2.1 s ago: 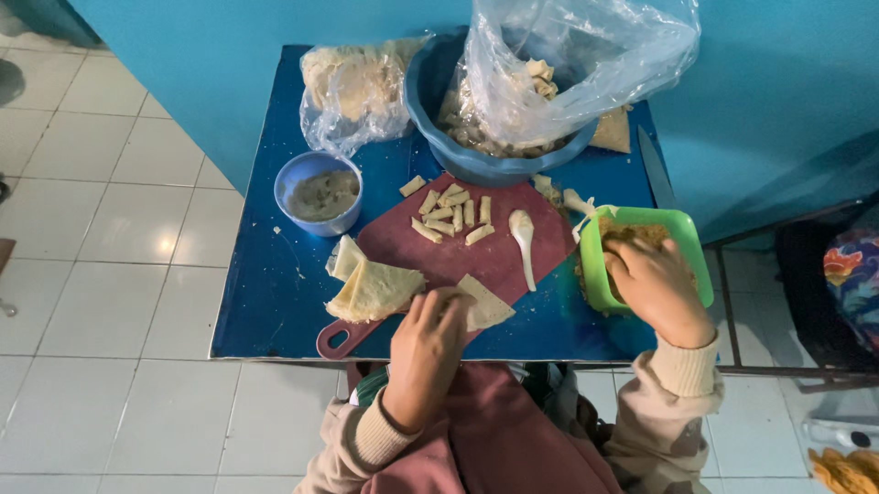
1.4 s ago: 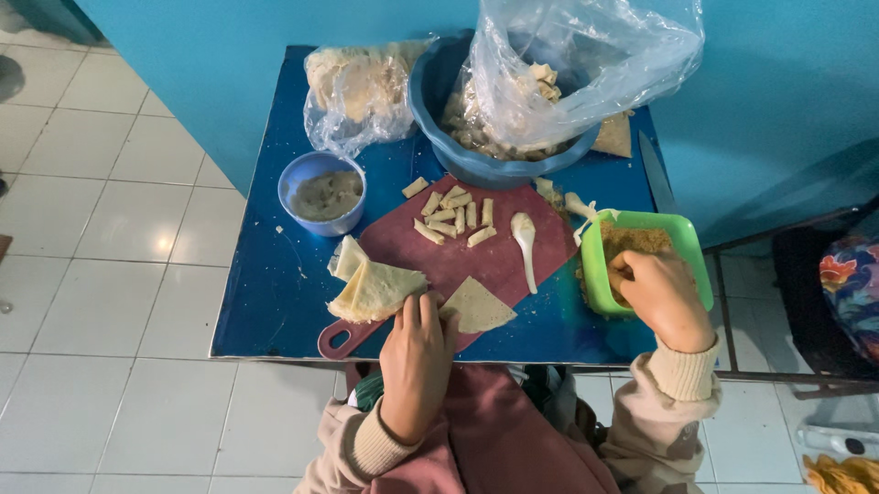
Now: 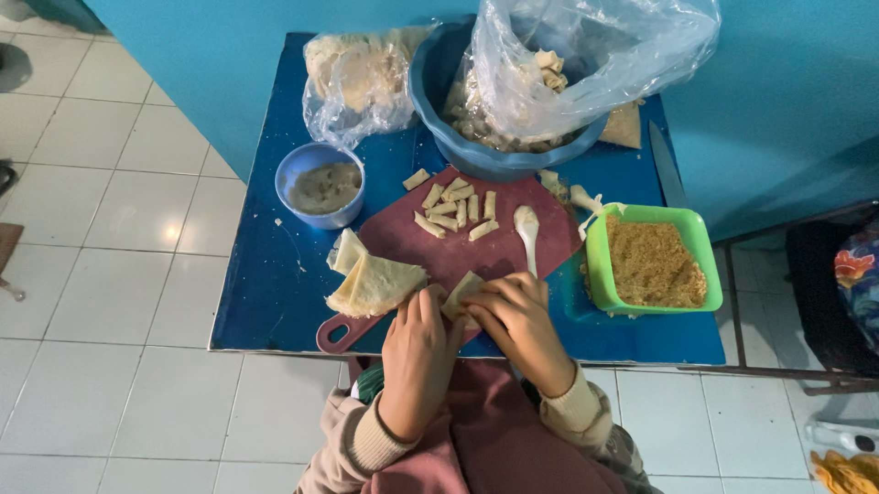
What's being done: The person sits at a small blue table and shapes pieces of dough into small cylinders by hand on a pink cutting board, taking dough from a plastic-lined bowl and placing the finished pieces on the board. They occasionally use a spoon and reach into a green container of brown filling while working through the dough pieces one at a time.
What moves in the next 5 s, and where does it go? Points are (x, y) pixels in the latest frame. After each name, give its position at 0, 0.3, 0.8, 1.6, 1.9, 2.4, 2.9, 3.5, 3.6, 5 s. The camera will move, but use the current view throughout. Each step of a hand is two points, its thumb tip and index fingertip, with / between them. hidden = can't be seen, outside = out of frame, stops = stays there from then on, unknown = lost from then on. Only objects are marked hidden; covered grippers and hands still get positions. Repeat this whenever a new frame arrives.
thin pastry wrapper piece: (464, 299) (471, 300) (476, 300) (473, 295) (473, 294) (473, 291) (475, 293) (475, 284) (475, 283) (465, 263)
left hand: (463, 320)/(440, 293) (462, 319)/(451, 295) (461, 322)/(466, 310) (468, 317)/(466, 306) (465, 333)/(470, 309) (468, 301)/(462, 299) (466, 297)/(462, 286) (462, 305)/(467, 292) (459, 308)/(468, 288) (349, 252)/(339, 250)
right hand: (471, 314)/(466, 299) (487, 305)/(488, 295) (495, 307)/(506, 299) (485, 322)/(481, 306) (486, 329)/(482, 302) (486, 302)/(485, 294) (486, 306)/(481, 290) (487, 300)/(486, 286) (487, 300)/(485, 285) (477, 268)/(475, 254)

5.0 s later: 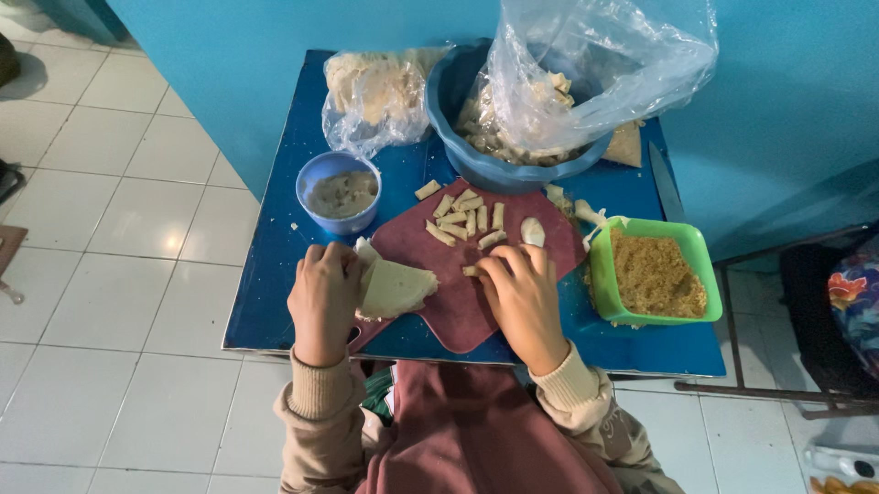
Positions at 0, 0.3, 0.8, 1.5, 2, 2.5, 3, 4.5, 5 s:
thin pastry wrapper piece: (472, 272) (472, 275) (505, 254) stops
thin pastry wrapper piece: (365, 254) (384, 248) (470, 276) (498, 297) (499, 315) stops
white plastic spoon: (533, 239) (533, 239) (533, 239) (533, 239) (534, 244) (531, 239) (507, 291) (549, 234) (544, 237)
left hand: (356, 260)/(347, 259) (382, 263)/(365, 245) (470, 293)/(466, 254) (473, 312)/(486, 296) (477, 333)/(486, 314) (478, 336)/(484, 314) (475, 343)/(485, 318) (473, 340)/(483, 319) (470, 331)/(477, 310)
right hand: (482, 279)/(480, 265) (476, 282)/(478, 268) (496, 277)/(485, 263) (526, 289)/(518, 279) (540, 271)/(551, 242) (546, 264)/(542, 240) (531, 318)/(498, 295) (550, 274)/(539, 254) (632, 253)/(621, 237)

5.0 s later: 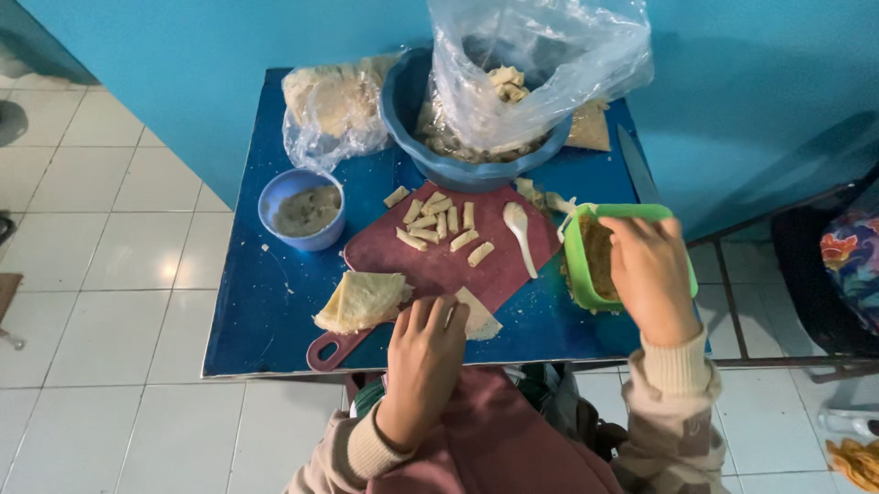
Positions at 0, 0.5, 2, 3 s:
thin pastry wrapper piece: (481, 254) (462, 230) (474, 243) (474, 243)
thin pastry wrapper piece: (475, 316) (475, 316) (475, 316) (452, 302)
left hand: (458, 332)/(463, 310) (464, 264)/(466, 233) (444, 310)/(434, 304) (455, 331)/(447, 310)
right hand: (613, 237)/(599, 222) (607, 256)/(598, 244) (566, 256)/(571, 259) (472, 317)/(475, 301)

